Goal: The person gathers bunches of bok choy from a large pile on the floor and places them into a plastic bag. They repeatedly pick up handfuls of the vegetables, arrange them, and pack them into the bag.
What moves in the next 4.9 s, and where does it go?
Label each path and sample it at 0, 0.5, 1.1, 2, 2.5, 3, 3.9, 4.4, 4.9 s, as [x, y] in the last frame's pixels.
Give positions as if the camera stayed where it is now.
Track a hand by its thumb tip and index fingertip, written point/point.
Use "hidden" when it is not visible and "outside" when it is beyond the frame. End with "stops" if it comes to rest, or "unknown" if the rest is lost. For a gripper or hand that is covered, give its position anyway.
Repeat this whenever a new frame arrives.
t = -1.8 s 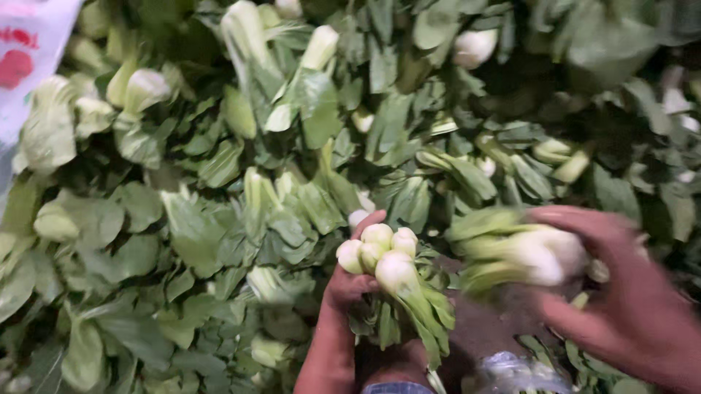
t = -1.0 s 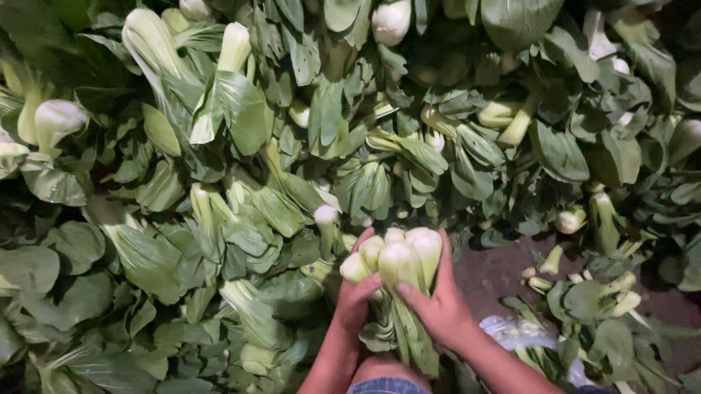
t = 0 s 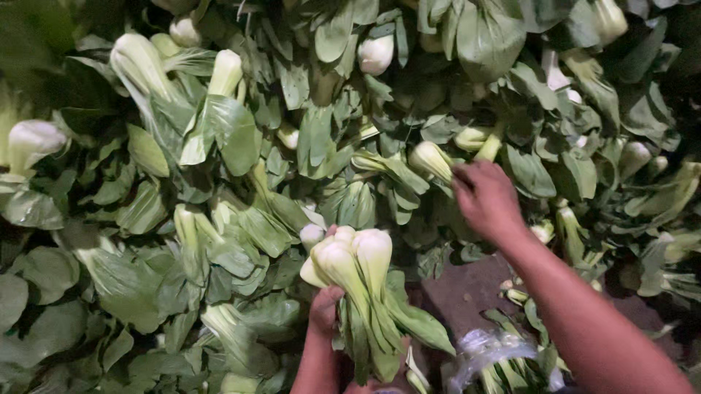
bunch of bok choy: [361, 287] [354, 275] [392, 271] [402, 292] [407, 291] [395, 310] [414, 308] [465, 294] [536, 273]
small bok choy head: [436, 162] [432, 199] [435, 256] hidden hidden hidden hidden hidden hidden
bok choy head: hidden hidden hidden [540, 313] [540, 313] [545, 314] [666, 324] [533, 284] hidden
left hand: [341, 291]/[333, 229] [343, 283]/[323, 225] [402, 294]/[349, 239] [388, 292]/[392, 270] [390, 299]/[402, 290] [405, 290]/[413, 272] [425, 304]/[423, 263] [457, 303]/[428, 231] [511, 298]/[493, 252]
right hand: [456, 185]/[458, 165] [442, 223]/[453, 196] [422, 278]/[424, 250] [431, 320]/[444, 286] [439, 324]/[446, 291] [560, 355]/[579, 348] [651, 338]/[685, 325] [508, 309]/[518, 283] [544, 316]/[605, 276]

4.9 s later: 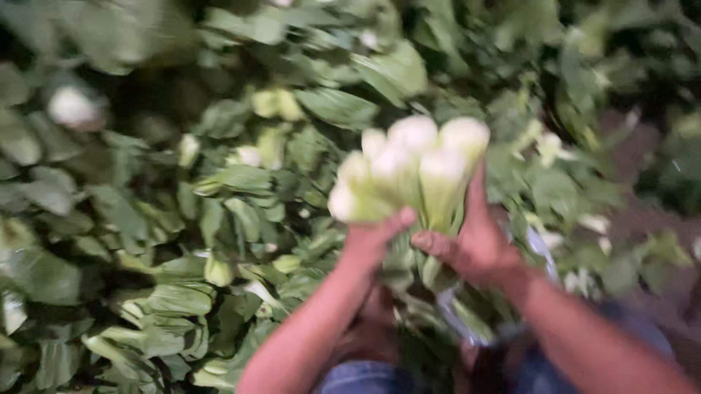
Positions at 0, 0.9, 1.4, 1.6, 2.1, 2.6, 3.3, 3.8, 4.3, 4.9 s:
bunch of bok choy: [414, 181] [557, 281] [462, 296] [462, 288] [474, 288] [483, 295] [474, 295] [485, 295] [480, 304] [489, 284]
clear plastic bag: [498, 290] [451, 288] [478, 282] [481, 281] [477, 278] [468, 274] [474, 277] [474, 275] [479, 278] [467, 264]
left hand: [409, 216]/[384, 175] [421, 272]/[409, 261] [412, 277]/[411, 271] [414, 278]/[414, 269] [422, 276]/[422, 261] [440, 252]/[432, 234] [452, 237]/[453, 229] [456, 232]/[455, 224] [461, 238]/[461, 234] [412, 285]/[409, 286]
right hand: [415, 235]/[472, 143] [538, 320]/[622, 277] [456, 329]/[509, 289] [456, 326]/[505, 290] [475, 317]/[493, 250] [472, 280]/[507, 240] [463, 280]/[489, 236] [469, 261]/[497, 236] [463, 259]/[494, 229] [455, 315]/[449, 292]

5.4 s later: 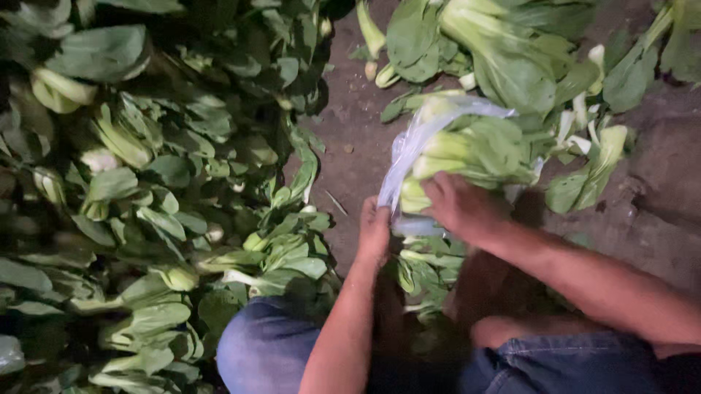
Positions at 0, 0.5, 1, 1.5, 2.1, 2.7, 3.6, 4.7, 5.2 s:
bunch of bok choy: [460, 162] [467, 153] [466, 149] [453, 184] [460, 184] [465, 195] [459, 168] hidden hidden
clear plastic bag: [444, 155] [449, 155] [446, 152] [461, 155] [480, 150] [499, 141] [439, 156] [432, 163] [432, 163]
small bok choy head: hidden hidden hidden hidden hidden hidden hidden [285, 228] [500, 181]
left hand: [388, 206]/[390, 199] [413, 210]/[402, 183] [411, 194]/[405, 180] [425, 143]/[402, 117] [409, 127]/[403, 116] [426, 128]/[431, 109] [394, 219]/[392, 214] [270, 251]/[256, 222] [481, 237]/[437, 150]
right hand: [423, 216]/[420, 185] [435, 217]/[423, 197] [440, 177]/[431, 155] [440, 149]/[448, 128] [420, 175]/[423, 135] [427, 165]/[427, 133] [435, 223]/[416, 204] [430, 175]/[427, 149] [511, 231]/[484, 136]

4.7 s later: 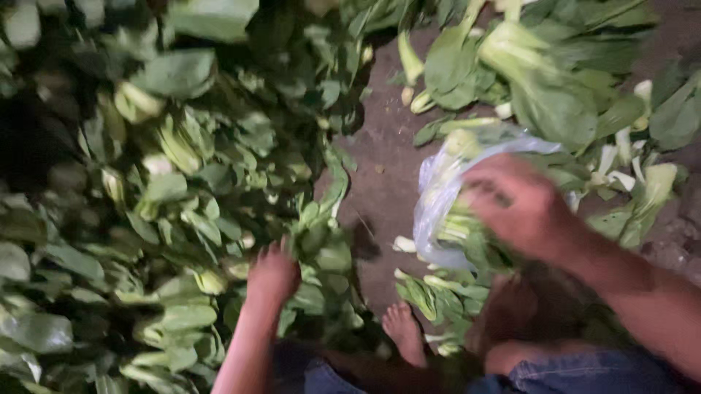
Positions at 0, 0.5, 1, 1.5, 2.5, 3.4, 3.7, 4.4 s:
clear plastic bag: [466, 192] [466, 192] [471, 185] [475, 190] [451, 198] [484, 198] [497, 187] [532, 180]
small bok choy head: [312, 243] [537, 215] [445, 238] hidden hidden hidden hidden hidden
small bok choy head: hidden hidden hidden hidden [202, 277] [474, 168] [460, 166] [466, 187]
left hand: [296, 264]/[285, 234] [515, 271]/[474, 181] [414, 252]/[406, 232] [426, 245]/[415, 222] [218, 277]/[181, 287] [429, 152]/[427, 142] [430, 143]/[429, 126] [444, 156]/[449, 141]
right hand: [463, 203]/[461, 177] [547, 267]/[521, 168] [451, 251]/[440, 223] [450, 250]/[438, 238] [465, 225]/[466, 198] [480, 194]/[485, 146] [463, 183]/[467, 152] [465, 176]/[464, 163]

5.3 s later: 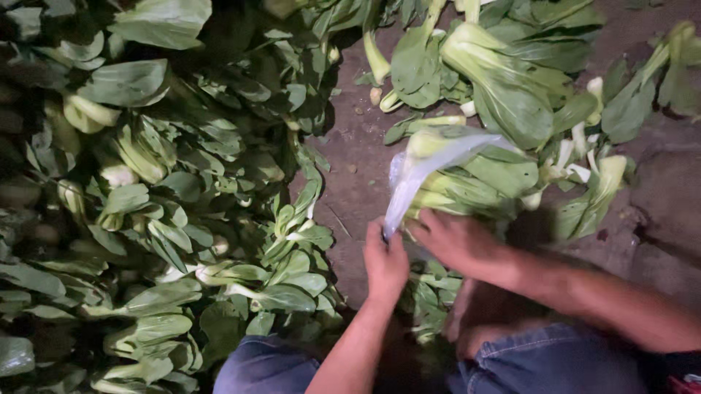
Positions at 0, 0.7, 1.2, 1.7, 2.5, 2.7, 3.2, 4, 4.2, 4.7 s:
clear plastic bag: [447, 177] [435, 192] [512, 189] [455, 165] stops
bunch of bok choy: hidden hidden hidden hidden hidden hidden hidden [247, 216] [239, 228] [280, 223]
left hand: [393, 233]/[392, 227] [430, 238]/[416, 225] [552, 152]/[540, 113] [301, 98]/[288, 106] [131, 90]/[86, 98] [158, 88]/[138, 89] [244, 150]/[200, 152] [254, 213]/[240, 195] [245, 221]/[230, 201] [281, 241]/[269, 189]
right hand: [434, 242]/[414, 225] [428, 139]/[430, 116] [569, 216]/[549, 205] [556, 200]/[559, 183] [458, 161]/[451, 136] [467, 149]/[458, 121] [439, 163]/[432, 138] [251, 153]/[243, 137] [232, 90]/[186, 63] [310, 217]/[266, 198]

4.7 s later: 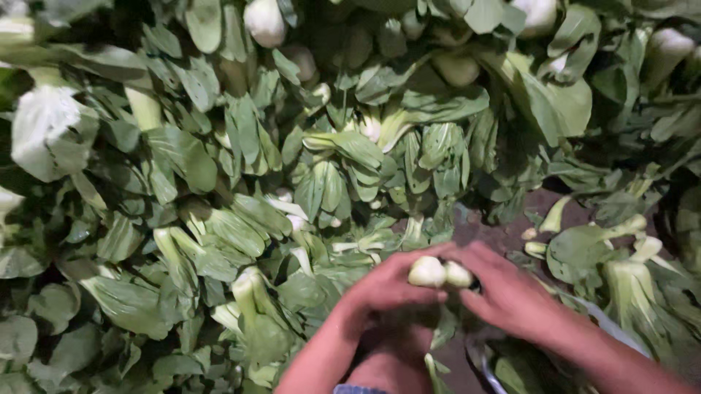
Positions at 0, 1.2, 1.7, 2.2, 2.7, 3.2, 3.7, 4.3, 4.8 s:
bunch of bok choy: [438, 279] [399, 301] [296, 318] [366, 288] [386, 283] [426, 285] [413, 282] [423, 252] [497, 260]
left hand: [439, 299]/[453, 249] [404, 300]/[400, 259] [276, 314]/[289, 265] [350, 299]/[354, 254] [373, 297]/[374, 248] [400, 259]/[414, 242] [388, 255]/[404, 241] [405, 234]/[406, 207] [487, 261]/[474, 212]
right hand: [462, 297]/[444, 252] [417, 312]/[419, 296] [352, 264]/[360, 239] [400, 292]/[402, 262] [423, 289]/[433, 255] [471, 288]/[487, 254] [628, 317]/[670, 300] [671, 268]/[700, 265] [542, 268]/[562, 236]

